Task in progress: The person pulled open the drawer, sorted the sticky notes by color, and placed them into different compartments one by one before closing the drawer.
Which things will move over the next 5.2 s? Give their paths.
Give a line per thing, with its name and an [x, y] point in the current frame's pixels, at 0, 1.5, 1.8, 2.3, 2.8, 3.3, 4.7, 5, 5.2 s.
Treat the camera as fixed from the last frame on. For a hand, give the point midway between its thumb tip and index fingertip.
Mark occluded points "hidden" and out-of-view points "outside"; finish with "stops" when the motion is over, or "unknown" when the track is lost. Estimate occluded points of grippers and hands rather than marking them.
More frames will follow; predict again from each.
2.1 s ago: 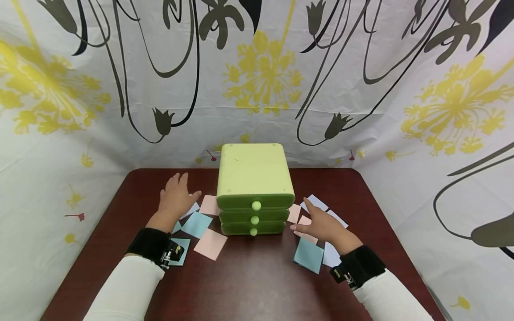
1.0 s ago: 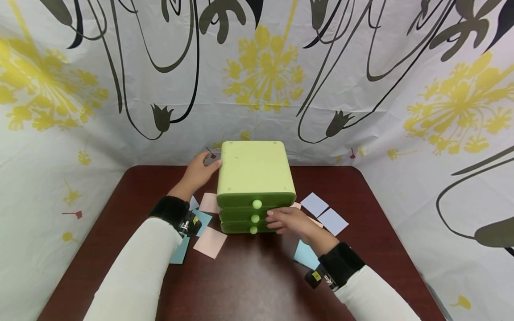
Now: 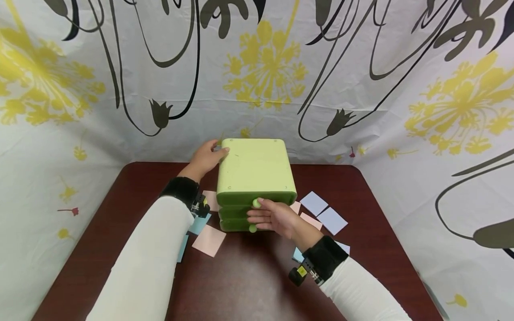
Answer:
green top drawer with round knob: [257, 199] [257, 206] [257, 210] [257, 214] stops
right hand: [257, 204] [254, 215] [254, 221] [256, 228] [256, 230] [257, 234] [275, 249] [293, 243] [307, 234]

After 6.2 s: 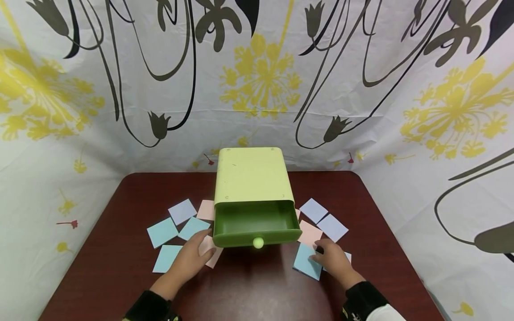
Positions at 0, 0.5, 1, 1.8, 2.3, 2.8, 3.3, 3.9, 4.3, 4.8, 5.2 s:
light blue sticky note pad: [308, 261] [307, 261] [306, 262] [305, 260] [316, 240] [322, 214] [281, 210] [255, 219] stops
left hand: [216, 240] [225, 245] [225, 247] unknown
right hand: [317, 253] [314, 261] [313, 263] [315, 256] [328, 238] [339, 210] [298, 207] [263, 214] [258, 216] [260, 213] [262, 211]

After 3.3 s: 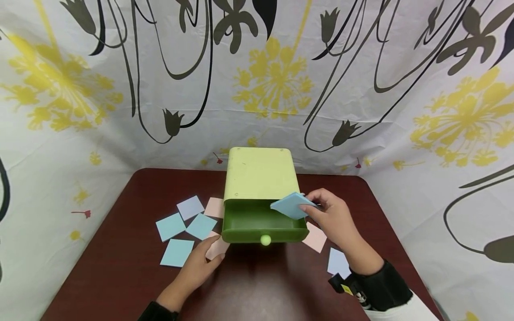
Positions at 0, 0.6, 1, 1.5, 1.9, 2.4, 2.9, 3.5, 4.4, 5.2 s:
light blue sticky note pad: [292, 206] [265, 215] [264, 217] [263, 217] [264, 217] [272, 219] stops
right hand: [307, 207] [272, 212] [267, 213] [269, 211] [271, 209] [293, 200] [329, 205] [318, 234] [274, 260] [250, 271]

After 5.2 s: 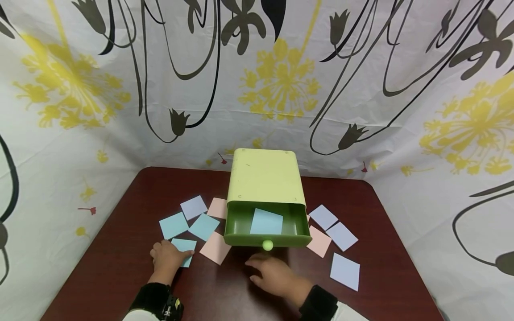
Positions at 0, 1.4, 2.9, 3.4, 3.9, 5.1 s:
light blue sticky note pad: [182, 251] [185, 246] [265, 218] [270, 222] [271, 221] [268, 225]
left hand: [181, 253] [180, 238] [266, 213] [277, 220] [278, 216] [232, 205]
right hand: [251, 273] [302, 256] [341, 245] [341, 247] [341, 249] [311, 264]

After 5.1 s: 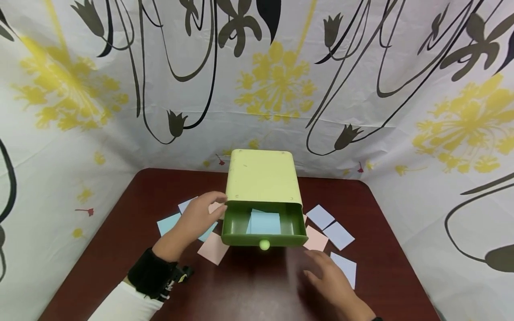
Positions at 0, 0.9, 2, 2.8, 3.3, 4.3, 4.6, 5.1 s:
light blue sticky note pad: [168, 224] [168, 224] [172, 224] [171, 227] [170, 231] [173, 203] [193, 192] [232, 202]
left hand: [229, 205] [182, 210] [169, 223] [169, 228] [167, 230] [167, 201] [186, 189] [227, 198]
right hand: [308, 262] [254, 266] unknown

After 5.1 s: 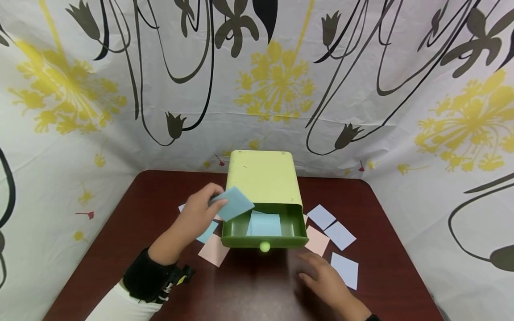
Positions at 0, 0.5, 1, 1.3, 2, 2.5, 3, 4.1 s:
light blue sticky note pad: [232, 204] [251, 221] stops
left hand: [227, 200] [252, 216] [253, 215] [252, 215] [218, 210] [200, 218] [198, 225] [199, 234]
right hand: [302, 267] [305, 269] [305, 269] [304, 269] [292, 267] [271, 268] [251, 270] [242, 272]

